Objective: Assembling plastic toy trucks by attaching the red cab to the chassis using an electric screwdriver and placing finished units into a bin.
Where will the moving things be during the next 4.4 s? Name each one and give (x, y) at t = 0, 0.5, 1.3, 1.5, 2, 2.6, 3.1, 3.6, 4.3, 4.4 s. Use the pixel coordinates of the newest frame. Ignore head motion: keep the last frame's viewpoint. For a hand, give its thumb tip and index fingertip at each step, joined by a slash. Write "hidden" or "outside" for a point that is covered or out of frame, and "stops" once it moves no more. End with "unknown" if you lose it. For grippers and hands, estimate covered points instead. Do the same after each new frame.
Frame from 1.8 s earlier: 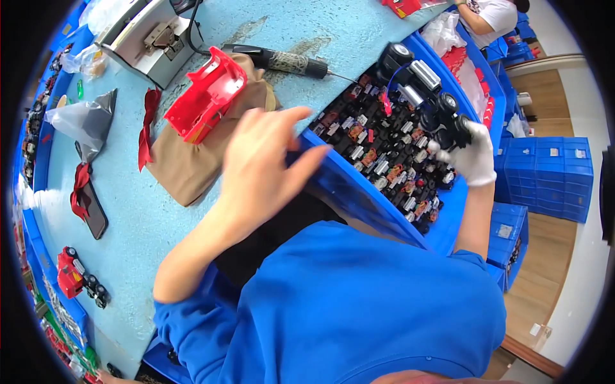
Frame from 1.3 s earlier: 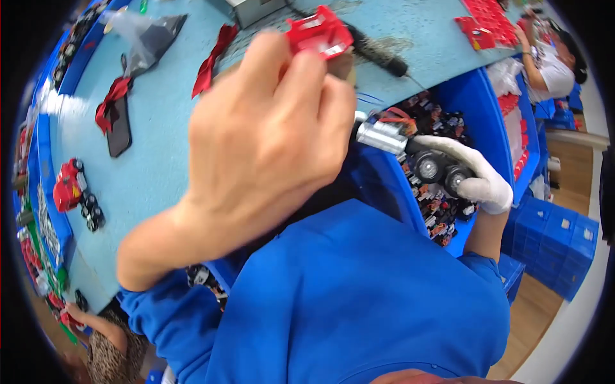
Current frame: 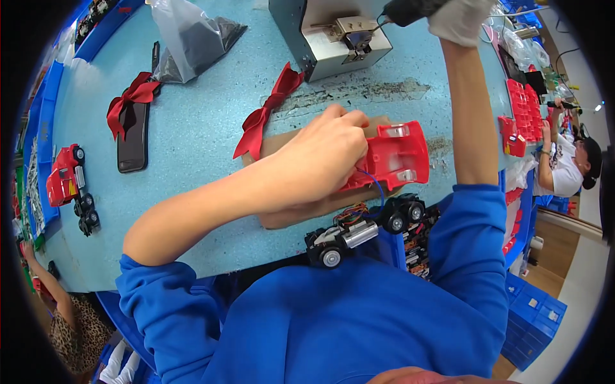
red toy truck cab: (386, 156) (396, 151) (406, 146) (406, 146) (403, 147) (372, 156) (367, 155) (367, 154) (381, 159) (379, 161)
black electric screwdriver: (423, 6) (451, 50) (454, 173) (451, 178) (428, 215) (424, 203) (443, 179) (422, 197) outside (437, 6)
left hand: (345, 164)/(351, 160) (346, 153)/(350, 149) (350, 165)/(343, 154) (349, 163)/(344, 153) (347, 161)/(352, 145) (357, 185)/(345, 134) (356, 183)/(345, 138) (356, 178)/(347, 137) (355, 187)/(345, 142) (352, 187)/(342, 141)
right hand: outside outside (498, 167)/(486, 179) (488, 171)/(472, 189) (442, 218)/(472, 171) (420, 205)/(443, 161) (446, 173)/(459, 128) (412, 191)/(423, 144) outside outside

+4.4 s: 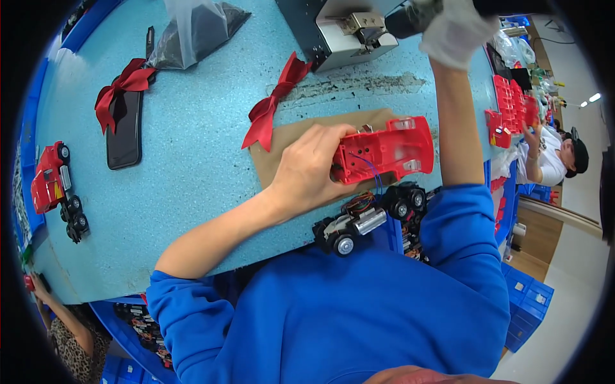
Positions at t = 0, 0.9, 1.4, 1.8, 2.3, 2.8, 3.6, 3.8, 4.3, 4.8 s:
red toy truck cab: (384, 152) (389, 148) (386, 153) (378, 156) (364, 156) (399, 152) (175, 270) (124, 242) (66, 222) (60, 240)
black wheeled truck chassis: (369, 218) (369, 218) (369, 218) (369, 218) (369, 218) (369, 218) (286, 252) (189, 272) (103, 244) hidden
black electric screwdriver: (452, 12) (410, 12) (513, 165) (489, 150) (482, 149) (555, 165) (426, 139) stops
red toy truck cab: hidden hidden hidden hidden hidden hidden (543, 206) (543, 206) (543, 206) (477, 105)
left hand: (360, 177)/(352, 132) (356, 176)/(351, 131) (360, 173)/(356, 129) (362, 173)/(356, 130) (360, 171)/(353, 128) (352, 162)/(344, 121) (225, 260)/(250, 236) (138, 249)/(154, 212) (97, 230)/(97, 204) (110, 226)/(101, 202)
right hand: outside outside (536, 136)/(514, 144) (500, 135)/(478, 151) (447, 129)/(463, 111) (522, 124)/(525, 121) (301, 257)/(295, 260) (217, 275)/(199, 285) (474, 118)/(483, 105) (487, 110)/(488, 101)

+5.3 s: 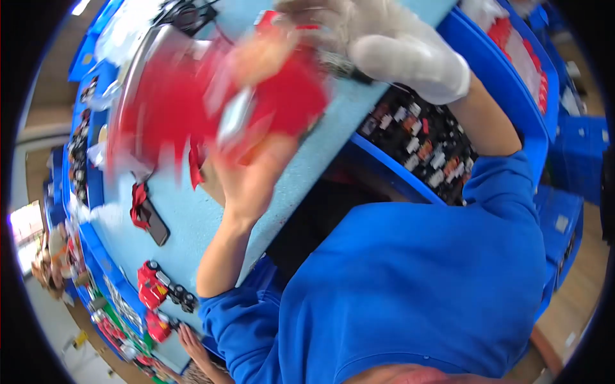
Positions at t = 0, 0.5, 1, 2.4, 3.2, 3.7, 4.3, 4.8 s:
black electric screwdriver: (341, 65) (341, 65) (341, 65) (341, 65) (341, 65) (341, 65) (311, 48) outside
red toy truck cab: (216, 106) (245, 122) (258, 131) (247, 116) (247, 116) (247, 116) (248, 110) (276, 101)
red toy truck cab: (281, 23) (296, 25) stops
black wheeled truck chassis: hidden hidden (505, 142) (401, 128) (312, 155) (302, 166) stops
left hand: (270, 136)/(242, 111) (240, 160)/(212, 110) (267, 164)/(240, 116) (372, 210)/(379, 164) (192, 175)/(194, 152) (195, 137)/(192, 134) (224, 131)/(227, 118) (250, 132)/(250, 124)
right hand: (353, 3)/outside (448, 144)/(473, 141) (488, 137)/(491, 122) (432, 111)/(407, 100) (339, 138)/(324, 137) (340, 158)/(332, 148) (319, 60)/(315, 37) outside

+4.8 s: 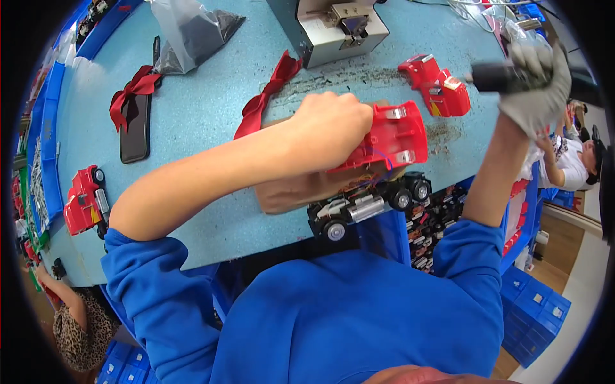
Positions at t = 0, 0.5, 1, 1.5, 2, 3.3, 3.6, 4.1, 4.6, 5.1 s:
black electric screwdriver: (538, 81) outside (510, 66) outside (504, 154) (502, 46) (389, 1) (462, 117) (429, 127) (555, 170)
red toy truck cab: (386, 137) (390, 143) (394, 138) (389, 138) (388, 139) (365, 143) (365, 144) (354, 148) (339, 151) (357, 163)
left hand: (340, 140)/(344, 131) (344, 152)/(348, 144) (350, 145)/(357, 136) (346, 149)/(348, 141) (347, 149)/(341, 142) (337, 173)/(337, 123) (333, 171)/(334, 128) (337, 167)/(338, 125) (346, 167)/(341, 121) (346, 163)/(340, 116)
right hand: (553, 59)/(539, 49) outside (530, 49)/(529, 52) outside (545, 149)/(532, 125) (515, 31)/(508, 27) outside (472, 114)/(464, 47) (403, 121)/(428, 77) (537, 131)/(533, 135)

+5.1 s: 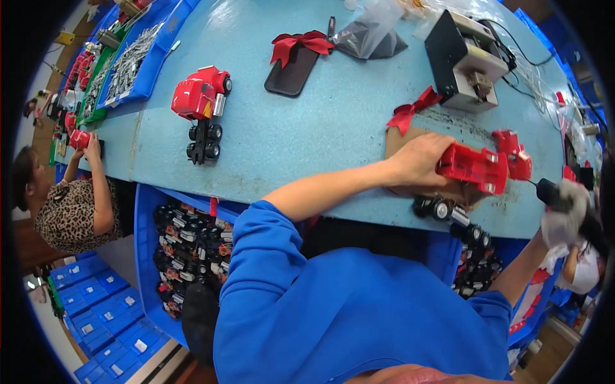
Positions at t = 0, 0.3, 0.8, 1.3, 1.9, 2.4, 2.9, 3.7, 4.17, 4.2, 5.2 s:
black electric screwdriver: (575, 211) (498, 173) (493, 197) stops
red toy truck cab: (473, 168) (477, 171) (496, 213) (206, 179) (189, 138) (153, 132) (174, 132) stops
red toy truck cab: (513, 156) (513, 156) (513, 156) (513, 156) (513, 156) (513, 156) (523, 148) (464, 154) (477, 164) stops
black wheeled truck chassis: (452, 217) (452, 217) (452, 233) (353, 154) (228, 167) (175, 154) (214, 163) (214, 163) (214, 163) (214, 163) hidden
black wheeled truck chassis: hidden hidden hidden hidden hidden hidden hidden (477, 239) (514, 292) (519, 297) (447, 213)
red toy truck cab: (551, 211) (551, 211) hidden hidden hidden (553, 206) (563, 244) stops
left hand: (447, 179)/(456, 145) (448, 178)/(454, 143) (469, 199)/(479, 168) (276, 156)/(287, 142) (204, 147)/(218, 131) (164, 146)/(180, 123) (442, 186)/(459, 148) (450, 176)/(456, 134) (471, 225)/(490, 201) (468, 240)/(486, 219) (423, 117)/(427, 114)
right hand: (567, 188)/(565, 190) (491, 177)/(503, 167) (452, 234)/(469, 215) (360, 171)/(346, 170) (378, 204)/(355, 206) (543, 197)/(549, 195) (528, 162)/(529, 150) (465, 227)/(469, 226) (520, 298)/(519, 294) (523, 304)/(523, 300) (514, 229)/(505, 221)

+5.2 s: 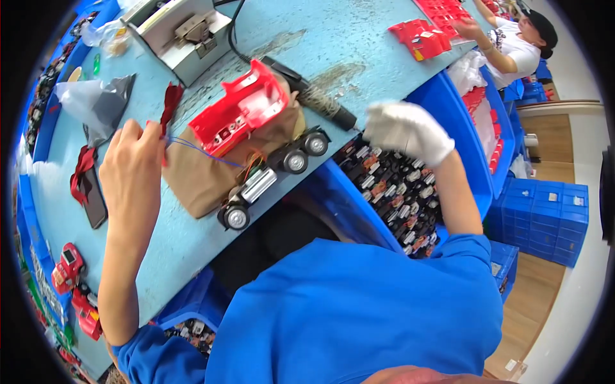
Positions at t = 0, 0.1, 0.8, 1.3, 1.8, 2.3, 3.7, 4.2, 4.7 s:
black electric screwdriver: (312, 96) (312, 96) (312, 96) (324, 8) (177, 9) outside (135, 140) (158, 2) (160, 63)
red toy truck cab: (240, 108) (240, 108) (263, 100) (276, 101) (274, 107) (273, 98) (270, 92) (256, 114) (251, 113)
red toy truck cab: (420, 39) (420, 39) (395, 35) (336, 37) (336, 37) (336, 37) (336, 37) hidden hidden
left hand: (152, 142)/(152, 135) (166, 140)/(166, 132) (232, 121)/(236, 112) (236, 136)/(239, 128) (238, 140)/(240, 130) (239, 126)/(243, 116) (243, 138)/(247, 113) (244, 156)/(223, 114) (242, 153)/(222, 113)
right hand: (390, 101)/(374, 102) (407, 60)/(407, 53) (358, 43)/(365, 14) (358, 23)/outside outside outside (223, 99)/(179, 70) outside outside/(269, 2)

